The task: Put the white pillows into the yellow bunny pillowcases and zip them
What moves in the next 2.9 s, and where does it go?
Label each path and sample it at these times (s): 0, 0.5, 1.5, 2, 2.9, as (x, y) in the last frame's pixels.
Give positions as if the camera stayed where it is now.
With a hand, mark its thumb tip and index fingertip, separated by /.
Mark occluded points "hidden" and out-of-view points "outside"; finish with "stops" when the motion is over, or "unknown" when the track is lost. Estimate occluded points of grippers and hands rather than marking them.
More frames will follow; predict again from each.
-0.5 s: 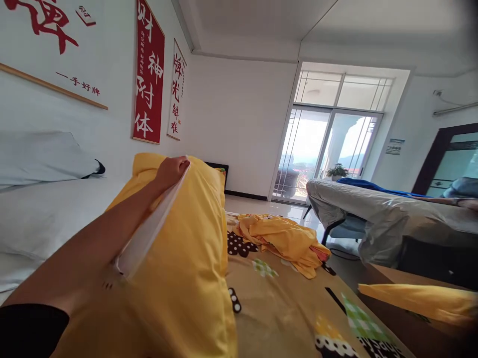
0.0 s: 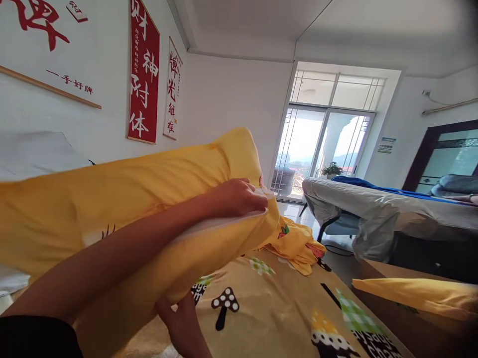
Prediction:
white pillow in yellow bunny pillowcase: (149, 229) (145, 262) (187, 295) (195, 294) (180, 277)
left hand: (261, 208)/(255, 212) (226, 317)/(217, 319) (184, 233)/(184, 231) (171, 226)/(164, 236) (128, 257)/(126, 269)
right hand: (156, 296)/(160, 279) (264, 285)/(260, 281) (270, 339)/(262, 351) (278, 316)/(273, 320) (254, 247)/(246, 232)

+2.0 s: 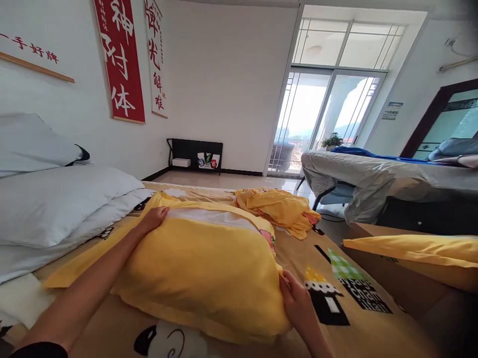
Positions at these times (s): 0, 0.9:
white pillow in yellow bunny pillowcase: (202, 264) (186, 251)
left hand: (172, 206)/(166, 216) (132, 237)/(133, 247)
right hand: (278, 275)/(273, 278) (255, 219)/(246, 206)

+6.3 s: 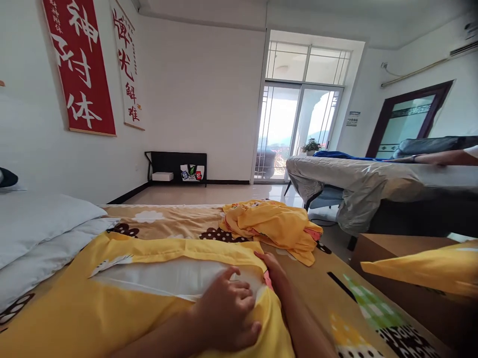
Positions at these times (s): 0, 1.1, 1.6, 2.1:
white pillow in yellow bunny pillowcase: (164, 298) outside outside outside

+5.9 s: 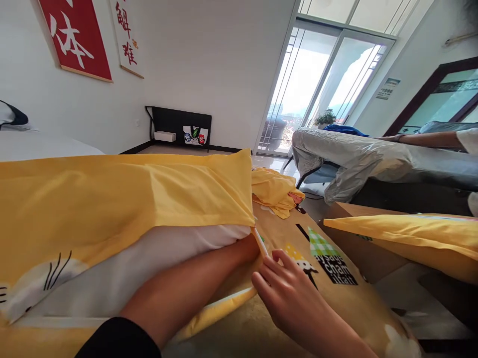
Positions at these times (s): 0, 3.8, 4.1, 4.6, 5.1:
white pillow in yellow bunny pillowcase: (127, 244) (175, 234) (183, 247) (185, 245) (187, 243)
right hand: (268, 282)/(264, 295) (283, 241)/(278, 241) (288, 270)/(279, 269) unknown

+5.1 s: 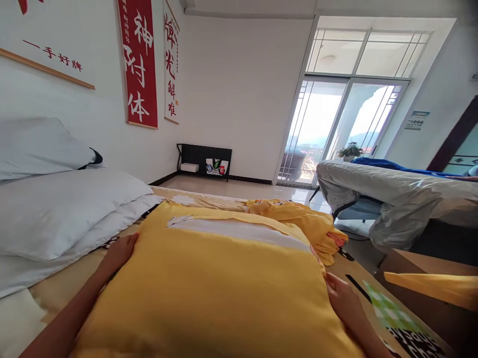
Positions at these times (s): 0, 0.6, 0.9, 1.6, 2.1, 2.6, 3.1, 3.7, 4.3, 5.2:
white pillow in yellow bunny pillowcase: (220, 283) (225, 296) (222, 309) (225, 308) (223, 307) (224, 299) (226, 290) (224, 291) (236, 296) hidden
right hand: (315, 280)/(310, 284) (329, 276)/(324, 274) (278, 267)/(272, 272) (279, 278)/(287, 301) (276, 269)/(278, 275) (277, 256)/(275, 261) (293, 246)/(286, 249) (321, 308)/(309, 284) (311, 231)/(301, 231) unknown

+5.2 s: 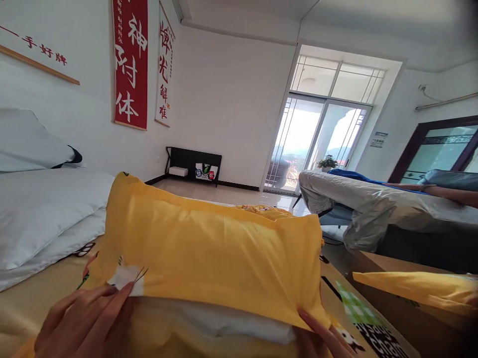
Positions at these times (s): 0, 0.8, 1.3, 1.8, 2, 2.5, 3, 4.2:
white pillow in yellow bunny pillowcase: hidden (209, 294) (199, 300) (196, 304) (192, 300) (193, 295) (196, 296) (198, 294)

